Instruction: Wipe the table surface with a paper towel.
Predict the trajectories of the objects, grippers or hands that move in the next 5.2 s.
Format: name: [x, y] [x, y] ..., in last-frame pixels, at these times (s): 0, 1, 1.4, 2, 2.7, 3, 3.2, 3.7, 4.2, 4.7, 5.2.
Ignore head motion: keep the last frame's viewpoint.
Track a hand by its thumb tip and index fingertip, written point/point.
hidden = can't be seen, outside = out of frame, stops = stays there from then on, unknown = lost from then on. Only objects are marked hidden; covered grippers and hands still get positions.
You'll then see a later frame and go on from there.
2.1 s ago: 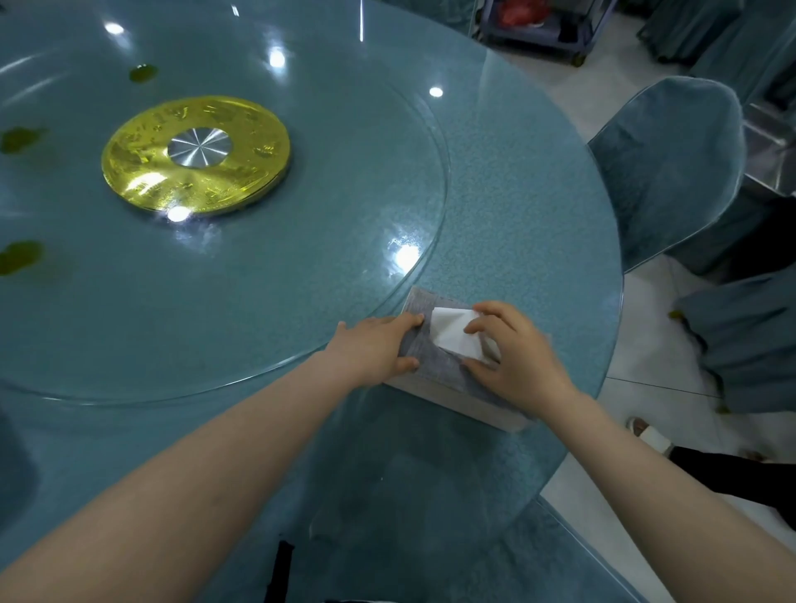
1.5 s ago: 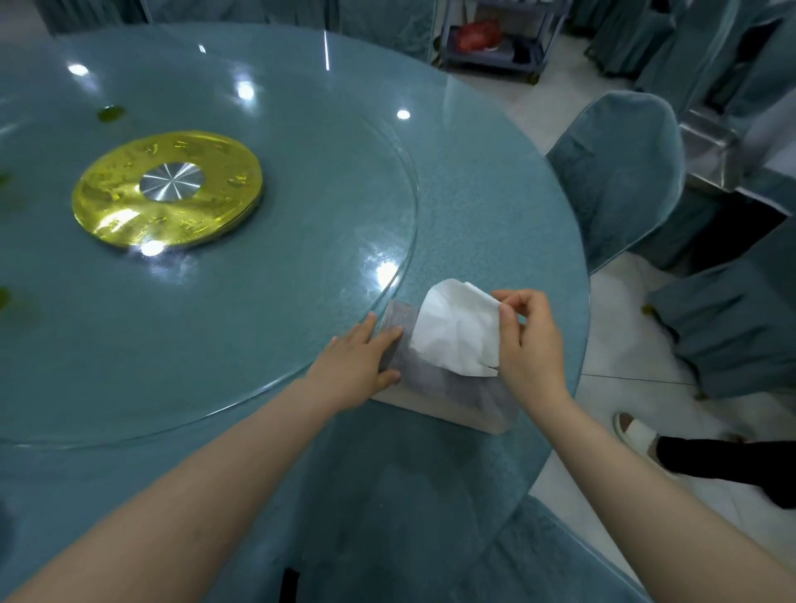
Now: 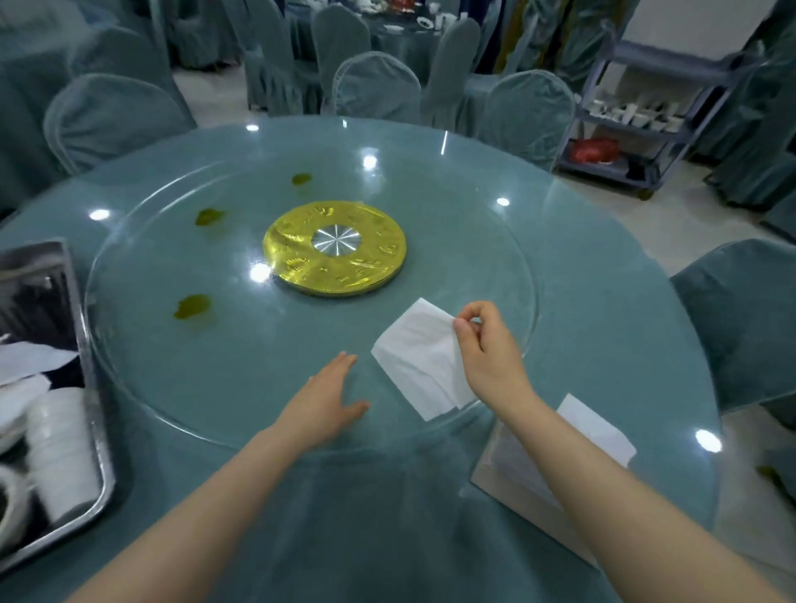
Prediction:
white paper towel: [423, 357] [378, 362] [413, 349] [421, 351] [375, 330] [356, 340] [345, 353] [367, 379] [439, 345] [380, 314] [332, 332]
left hand: [368, 400]/[355, 350] [297, 423]/[285, 368] [338, 422]/[331, 377] [333, 384]/[338, 352] [285, 437]/[269, 357] [287, 436]/[270, 355] [288, 435]/[271, 355] [318, 432]/[298, 362] [316, 394]/[296, 335] [250, 407]/[206, 345] [263, 412]/[215, 353]
right hand: [458, 320]/[459, 328] [376, 385]/[374, 358] [405, 368]/[408, 344] [416, 372]/[406, 347] [343, 349]/[361, 325] [325, 364]/[339, 336] [313, 385]/[326, 351] [345, 420]/[351, 378] [400, 360]/[426, 339] [346, 326]/[371, 310] [303, 361]/[315, 333]

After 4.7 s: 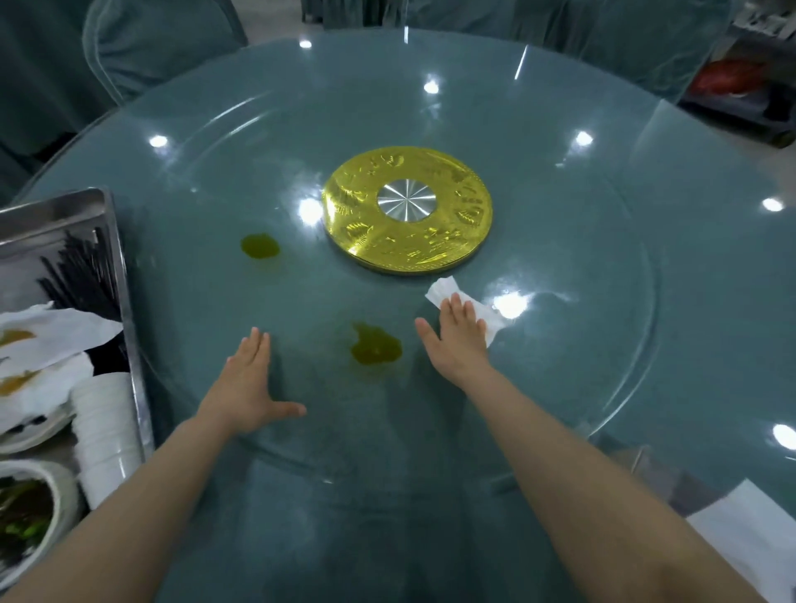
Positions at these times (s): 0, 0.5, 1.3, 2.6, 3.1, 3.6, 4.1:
white paper towel: [463, 307] [405, 327] [414, 407] [394, 361] [350, 337] [418, 381] [454, 400]
left hand: [308, 409]/[260, 329] [322, 418]/[270, 340] [332, 441]/[299, 354] [324, 430]/[289, 349] [326, 427]/[300, 353] [388, 453]/[366, 379] [342, 404]/[298, 328]
right hand: [421, 320]/[450, 299] [370, 363]/[382, 323] [385, 465]/[389, 405] [402, 356]/[392, 349] [359, 348]/[344, 336] [429, 398]/[409, 383] [462, 398]/[460, 397]

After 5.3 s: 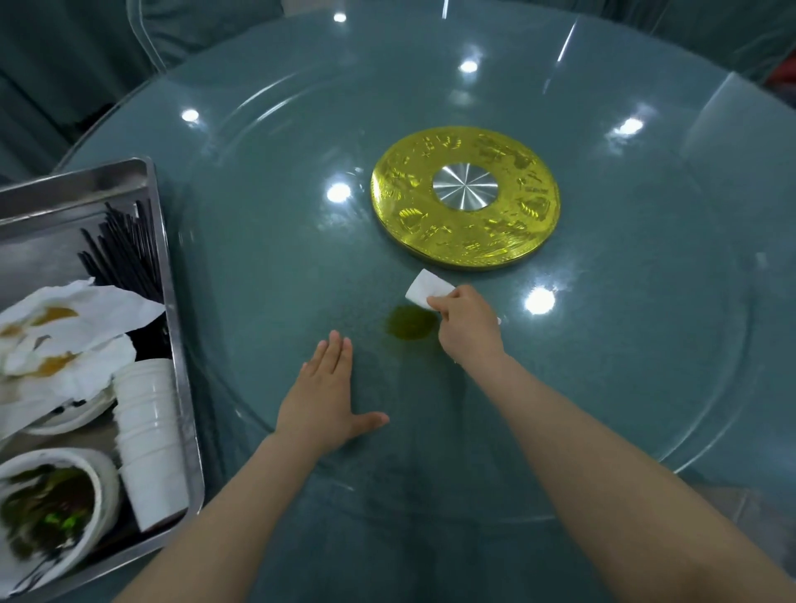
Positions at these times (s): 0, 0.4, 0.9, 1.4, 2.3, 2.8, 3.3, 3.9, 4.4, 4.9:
white paper towel: [434, 293] [454, 357] [511, 389] [486, 333] [500, 428] [535, 409] [589, 386] [564, 404] [592, 391] [512, 398]
left hand: [390, 410]/[343, 328] [405, 414]/[375, 345] [378, 408]/[339, 316] [397, 418]/[351, 326] [400, 465]/[397, 350] [419, 471]/[411, 355] [454, 477]/[437, 361] [486, 481]/[461, 366] [468, 483]/[445, 366] [492, 483]/[463, 365]
right hand: [448, 314]/[430, 298] [468, 377]/[448, 365] [524, 388]/[520, 383] [494, 325]/[488, 310] [524, 448]/[492, 428] [551, 417]/[540, 409] [603, 388]/[580, 375] [567, 414]/[565, 396] [598, 388]/[589, 383] [526, 411]/[522, 410]

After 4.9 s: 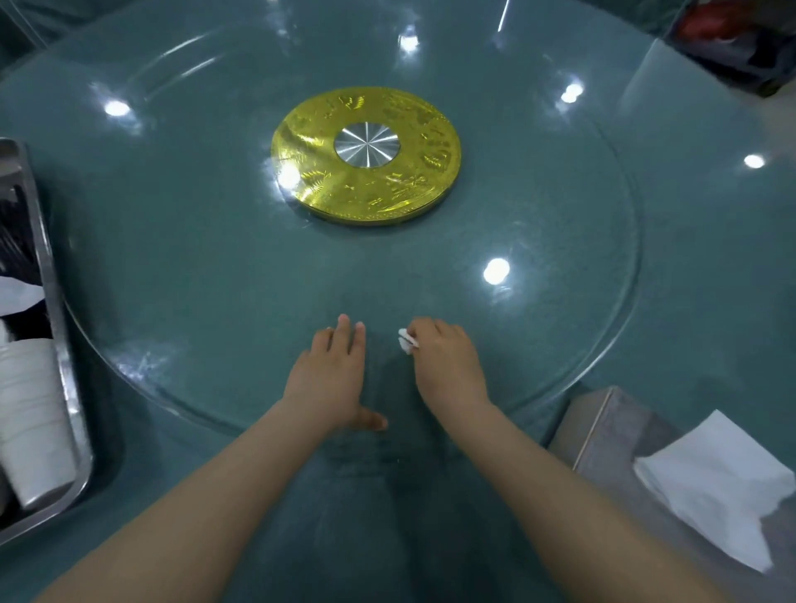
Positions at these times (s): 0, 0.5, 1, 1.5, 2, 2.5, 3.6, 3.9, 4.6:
white paper towel: [408, 339] [486, 279] [469, 298] [462, 310] [484, 228] [388, 286] [335, 270] [368, 324] [316, 332]
left hand: [391, 420]/[359, 314] [331, 372]/[285, 283] [317, 366]/[288, 297] [316, 369]/[290, 298] [354, 356]/[331, 299] [377, 357]/[366, 301] [289, 380]/[242, 317] [329, 395]/[280, 325] [248, 422]/[221, 352]
right hand: [422, 351]/[418, 350] [493, 280]/[482, 278] [477, 311]/[466, 295] [483, 319]/[462, 310] [496, 236]/[487, 237] [396, 293]/[378, 287] [357, 286]/[330, 285] [380, 334]/[357, 324] [322, 336]/[304, 326]

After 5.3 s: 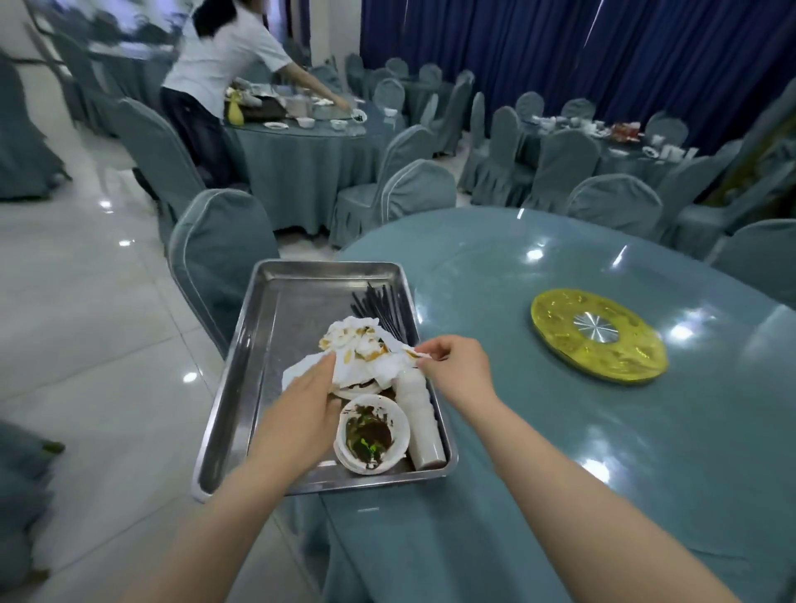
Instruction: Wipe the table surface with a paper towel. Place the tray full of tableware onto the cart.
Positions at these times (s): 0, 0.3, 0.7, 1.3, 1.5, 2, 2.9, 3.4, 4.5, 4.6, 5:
white paper towel: [412, 353] [378, 330] [363, 339] [370, 349] [369, 347] [375, 349] outside hidden hidden hidden hidden
steel tray of tableware: [328, 367] [328, 367] [328, 367] [330, 371] [327, 370] [330, 384] [692, 506] outside hidden hidden hidden
left hand: [338, 390]/[337, 342] [289, 369]/[281, 327] [282, 362]/[281, 350] [251, 385]/[231, 362] [236, 388]/[229, 356] [216, 393]/[218, 355] [531, 425]/[541, 373] outside unknown
right hand: [417, 360]/[412, 352] [386, 334]/[381, 328] [395, 339]/[386, 332] [430, 373]/[432, 364] [424, 371]/[424, 348] [442, 379]/[439, 358] outside unknown

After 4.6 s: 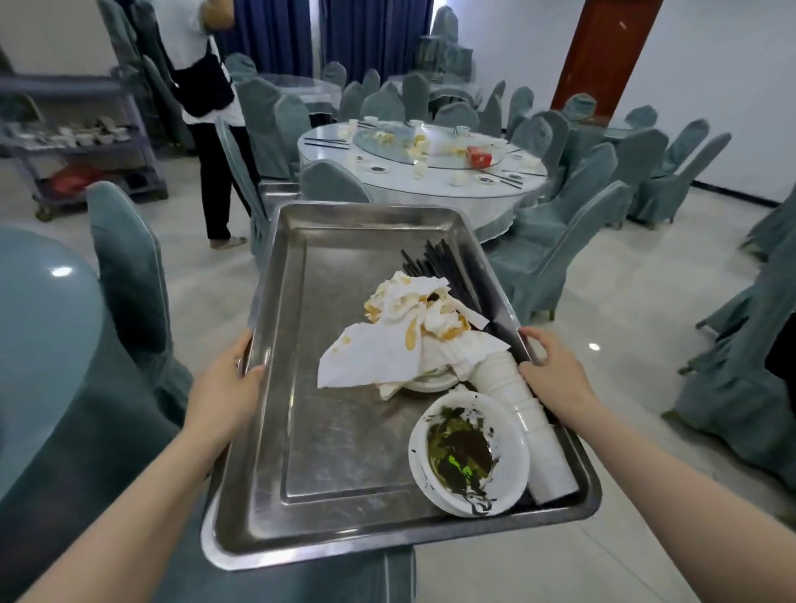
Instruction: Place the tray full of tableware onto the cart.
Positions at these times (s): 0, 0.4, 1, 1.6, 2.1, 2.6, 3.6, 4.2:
white paper towel: [444, 320] [465, 293] [412, 218] [310, 156] [220, 133] [169, 110] [103, 79] [81, 66]
steel tray of tableware: [387, 361] [419, 329] [390, 246] [298, 179] [214, 151] [160, 124] [93, 88] [70, 73]
left hand: [260, 364]/[256, 322] [311, 329]/[308, 296] [308, 264]/[286, 240] [232, 187]/[216, 171] [155, 161]/[135, 149] [107, 126]/[90, 116] [46, 88]/[39, 81] [29, 71]/[24, 65]
right hand: [523, 365]/[518, 328] [530, 332]/[524, 304] [462, 236]/[453, 217] [352, 169]/[345, 156] [261, 143]/[250, 133] [206, 120]/[199, 112] [136, 88]/[131, 83] [110, 74]/[107, 70]

